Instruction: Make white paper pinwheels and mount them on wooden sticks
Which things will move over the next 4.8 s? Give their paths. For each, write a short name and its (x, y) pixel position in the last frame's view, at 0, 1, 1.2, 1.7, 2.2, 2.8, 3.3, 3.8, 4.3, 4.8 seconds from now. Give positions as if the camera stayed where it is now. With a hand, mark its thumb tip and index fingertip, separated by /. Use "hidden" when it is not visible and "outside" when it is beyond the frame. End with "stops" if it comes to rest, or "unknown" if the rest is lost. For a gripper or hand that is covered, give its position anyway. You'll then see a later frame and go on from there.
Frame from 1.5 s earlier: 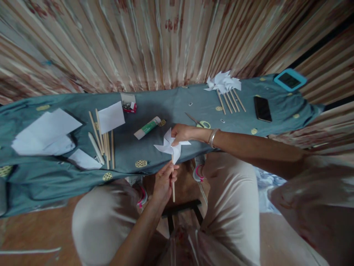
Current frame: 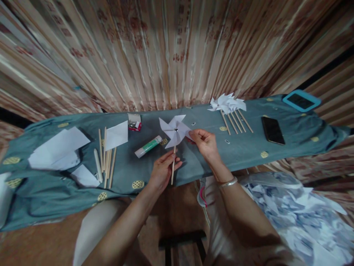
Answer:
white paper pinwheel on a wooden stick: (176, 133) (167, 129) (169, 130) (172, 131) (173, 130) (169, 129) (169, 128) (168, 129) (172, 130) (169, 128)
left hand: (178, 154)/(176, 151) (173, 151)/(169, 148) (174, 151)/(170, 148) (175, 152)/(171, 149) (174, 152)/(170, 148) (173, 152)/(170, 148) (174, 152)/(170, 148) (172, 151)/(169, 147) (174, 152)/(170, 149) (172, 151)/(168, 147)
right hand: (187, 132)/(188, 138) (169, 140)/(175, 151) (167, 142)/(172, 152) (193, 125)/(194, 131) (185, 130)/(186, 134) (174, 138)/(182, 143) (171, 140)/(176, 146) (174, 136)/(180, 146) (188, 128)/(189, 131) (183, 132)/(184, 136)

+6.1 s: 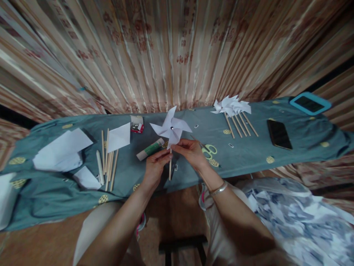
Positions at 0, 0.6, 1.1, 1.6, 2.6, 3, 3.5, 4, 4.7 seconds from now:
right hand: (170, 146)/(173, 150) (196, 128)/(197, 135) (188, 134)/(189, 138) (179, 141)/(184, 146) (170, 148)/(172, 155) (191, 133)/(191, 142) (193, 132)/(193, 136) (187, 136)/(188, 141) (176, 144)/(180, 149)

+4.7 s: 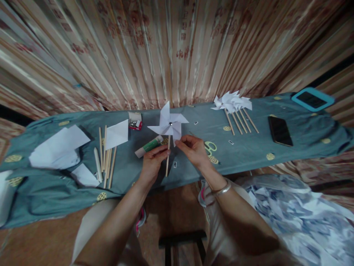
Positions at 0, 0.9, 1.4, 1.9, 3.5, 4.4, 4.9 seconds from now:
white paper pinwheel on a wooden stick: (170, 126) (170, 125) (161, 120) (159, 119) hidden (216, 110) (216, 110)
left hand: (172, 151)/(169, 146) (172, 150)/(168, 147) (165, 146)/(162, 142) (165, 146)/(162, 141) (167, 147)/(165, 142) (139, 152)/(138, 144) (130, 149)/(120, 136)
right hand: (175, 141)/(178, 146) (167, 144)/(172, 151) (158, 162)/(162, 161) (158, 160)/(164, 161) unknown

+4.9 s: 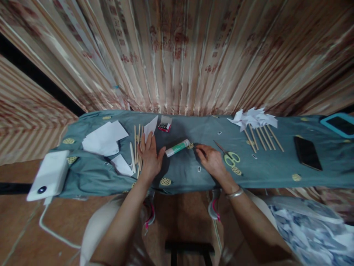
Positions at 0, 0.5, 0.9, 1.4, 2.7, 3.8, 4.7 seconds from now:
white paper square: (150, 129) (183, 142) (196, 160) (198, 168) (196, 163) (197, 163) (195, 165)
left hand: (164, 146)/(156, 134) (176, 155)/(175, 144) (191, 169)/(191, 163) (194, 178)/(197, 174) (198, 186)/(200, 172) (197, 185)/(199, 171) (177, 191)/(185, 176)
right hand: (198, 150)/(195, 148) (197, 159)/(203, 140) (209, 170)/(201, 166) (210, 177)/(203, 177) (205, 162)/(205, 164) (201, 165)/(203, 157) (215, 166)/(208, 159)

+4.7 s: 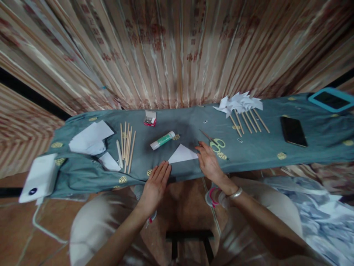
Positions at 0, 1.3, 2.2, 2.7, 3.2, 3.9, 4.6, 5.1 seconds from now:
white paper square: (182, 155) (182, 154) (183, 153) (184, 154) (187, 157) (187, 161) (186, 161) (180, 158)
left hand: (164, 181)/(171, 167) (171, 176)/(172, 163) (178, 163)/(181, 159) (176, 163)/(180, 161) (181, 164)/(187, 159) (178, 163)/(182, 163) (177, 164)/(184, 163) (177, 168)/(180, 168)
right hand: (199, 154)/(194, 148) (197, 156)/(195, 156) (194, 158)/(191, 155) (203, 160)/(200, 161) (198, 161)/(194, 162) (197, 168)/(193, 169) (193, 170)/(186, 170) (189, 164)/(188, 166)

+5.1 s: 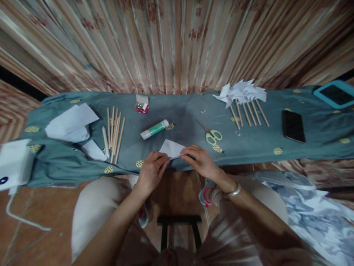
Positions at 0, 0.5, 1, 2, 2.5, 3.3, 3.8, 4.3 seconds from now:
left hand: (168, 160)/(171, 159) (163, 155)/(165, 149) (162, 156)/(162, 148) (172, 164)/(178, 152) (175, 171)/(176, 154) (175, 171)/(175, 153) (175, 171)/(176, 153) (171, 172)/(171, 155)
right hand: (181, 156)/(180, 158) (178, 146)/(178, 148) (178, 146)/(178, 148) (178, 144)/(177, 147) (177, 144)/(176, 147) (177, 144)/(176, 146) (176, 147)/(178, 139) (189, 147)/(188, 140)

